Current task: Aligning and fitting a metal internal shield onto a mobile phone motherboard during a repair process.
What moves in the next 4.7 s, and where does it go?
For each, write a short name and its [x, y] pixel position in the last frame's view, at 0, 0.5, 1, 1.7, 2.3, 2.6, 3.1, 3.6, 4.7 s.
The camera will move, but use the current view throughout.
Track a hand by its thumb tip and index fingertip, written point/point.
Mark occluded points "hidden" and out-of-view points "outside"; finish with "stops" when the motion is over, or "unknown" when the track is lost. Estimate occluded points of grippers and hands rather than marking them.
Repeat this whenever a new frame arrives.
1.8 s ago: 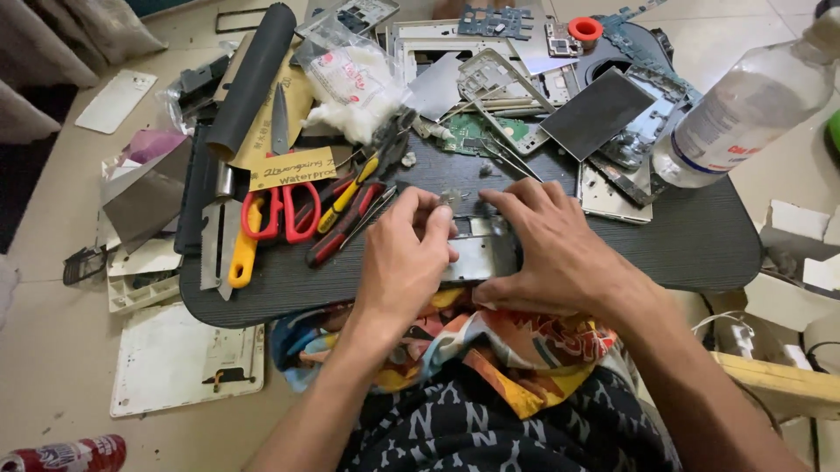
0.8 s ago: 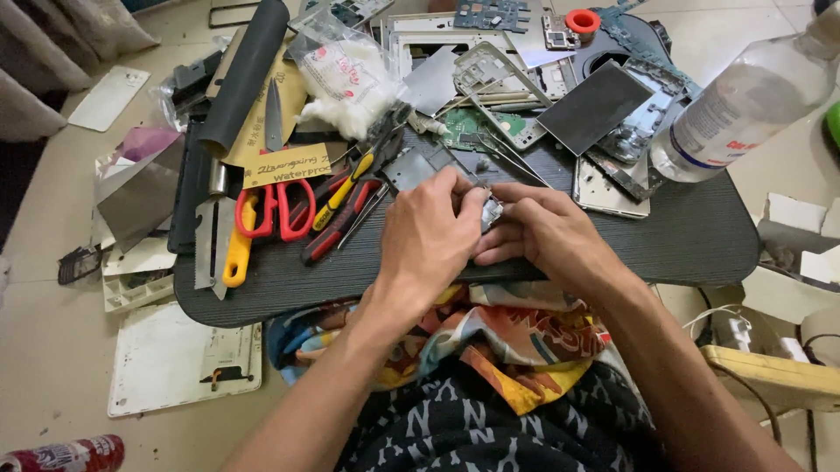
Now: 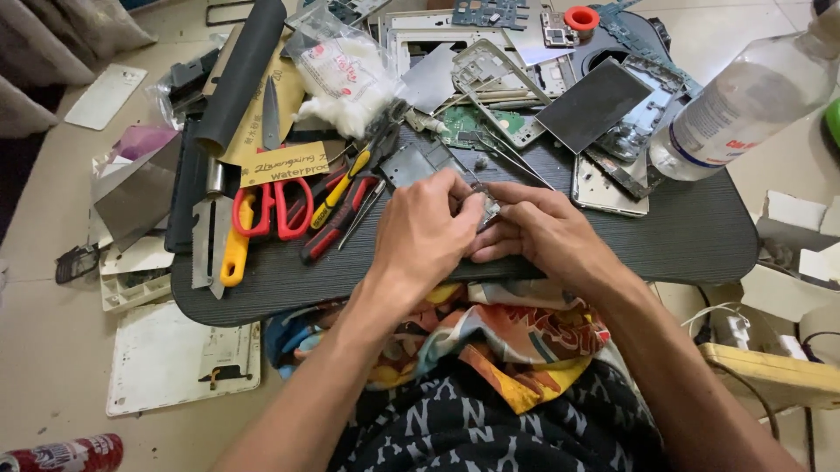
grey metal phone shield plate: [437, 176] [439, 173] [468, 149] [465, 174] [465, 157] stops
small phone circuit board piece: [482, 197] [480, 189] [461, 143] [462, 149] [471, 169] [470, 178] [480, 195] stops
left hand: [477, 201]/[469, 212] [473, 187]/[468, 199] [465, 149]/[469, 158] [455, 152]/[465, 157] [469, 169]/[464, 173] [465, 178]/[460, 181] [476, 196]/[474, 197] [474, 195]/[474, 195] [479, 203]/[476, 197]
right hand: [514, 212]/[483, 188] [511, 197]/[480, 175] [503, 195]/[489, 178] [488, 160]/[481, 166] [484, 142]/[485, 164] [487, 145]/[485, 150] [484, 142]/[486, 145] stops

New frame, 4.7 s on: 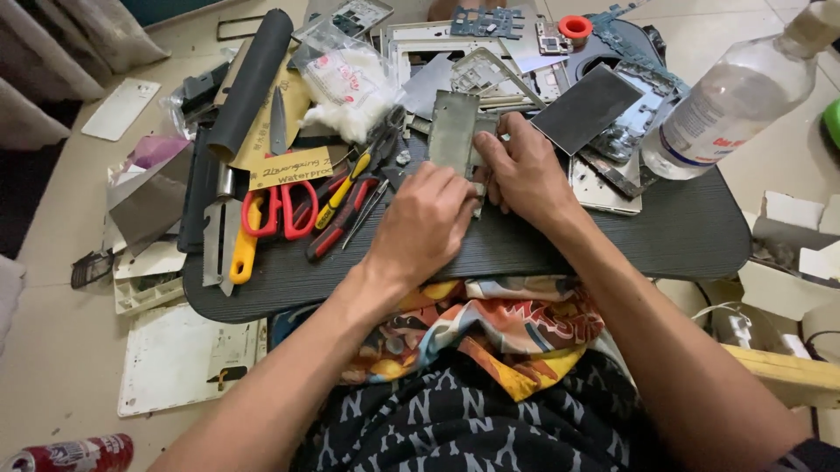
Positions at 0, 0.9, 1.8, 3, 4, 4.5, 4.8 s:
left hand: [474, 200]/[472, 195] [474, 197]/[471, 194] [469, 197]/[463, 196] [474, 185]/[472, 186] [467, 181]/[484, 164] [473, 193]/[483, 173] [467, 187]/[476, 174]

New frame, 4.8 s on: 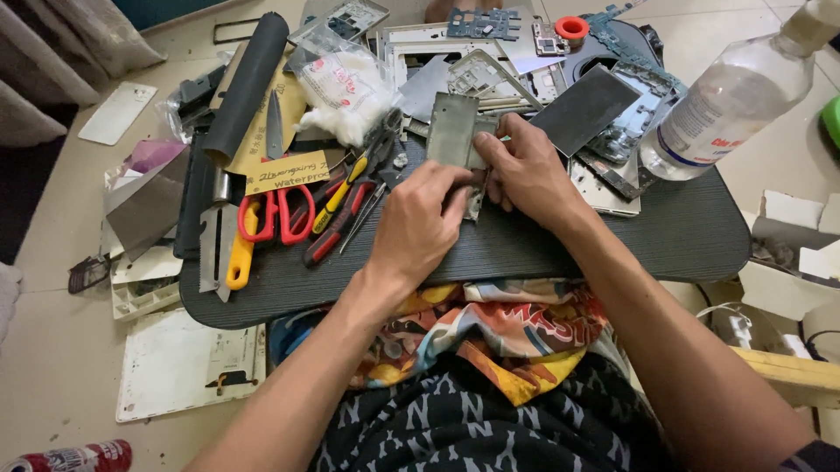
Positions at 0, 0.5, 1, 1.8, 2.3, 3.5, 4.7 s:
left hand: [466, 190]/[475, 177] [473, 188]/[466, 188] [471, 191]/[465, 195] [468, 191]/[464, 198] [467, 192]/[463, 199] [475, 195]/[469, 200] [476, 197]/[473, 202]

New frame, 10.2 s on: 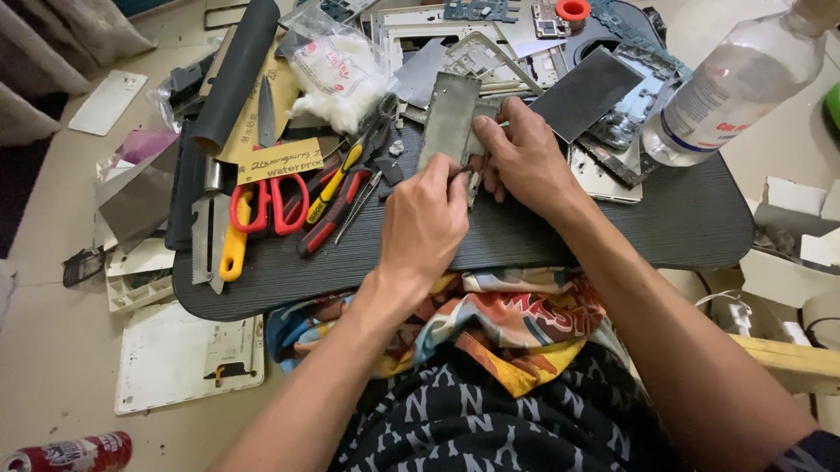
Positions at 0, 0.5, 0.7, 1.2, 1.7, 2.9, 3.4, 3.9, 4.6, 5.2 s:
left hand: [461, 179]/[463, 184] [461, 175]/[464, 180] [464, 178]/[465, 182] [471, 186]/[467, 188] [467, 178]/[466, 182] [469, 192]/[462, 194] [467, 188]/[462, 192] [463, 181]/[464, 188] [466, 187]/[469, 192] [477, 191]/[471, 198]
right hand: [481, 125]/[484, 130] [479, 125]/[484, 129] [481, 126]/[486, 130] [480, 124]/[485, 129] [478, 126]/[483, 132] [480, 125]/[485, 130] [479, 126]/[484, 132] [478, 125]/[483, 131] [483, 126]/[467, 118] [476, 127]/[466, 130]

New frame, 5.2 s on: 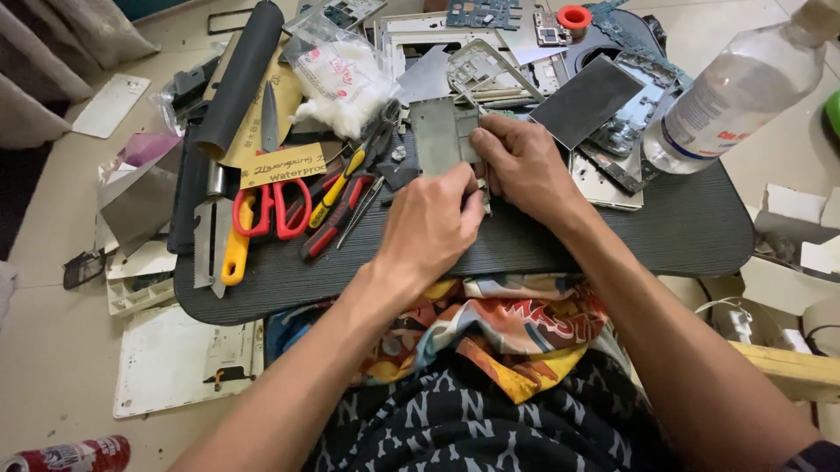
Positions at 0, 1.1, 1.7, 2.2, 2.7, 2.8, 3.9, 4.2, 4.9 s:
grey metal phone shield plate: [448, 152] [447, 152] [449, 151] [444, 148] [449, 128] [458, 136] [457, 204] [462, 200] [444, 162]
small phone circuit board piece: [479, 186] [477, 187] [478, 186] [470, 175] [460, 170] [456, 169] [463, 155] [466, 154] [468, 136]
left hand: [478, 197]/[472, 203] [467, 197]/[467, 198] [472, 198]/[468, 200] [468, 186]/[466, 193] [459, 174]/[460, 182] [456, 173]/[458, 182] [445, 155]/[444, 173] [452, 160]/[451, 181] [456, 140]/[462, 160]
right hand: [477, 133]/[466, 136] [476, 136]/[469, 142] [478, 134]/[470, 141] [477, 133]/[479, 99] [487, 161]/[504, 114] [519, 139]/[527, 115] [481, 164]/[471, 156] [480, 165]/[472, 156] [495, 157]/[495, 145]

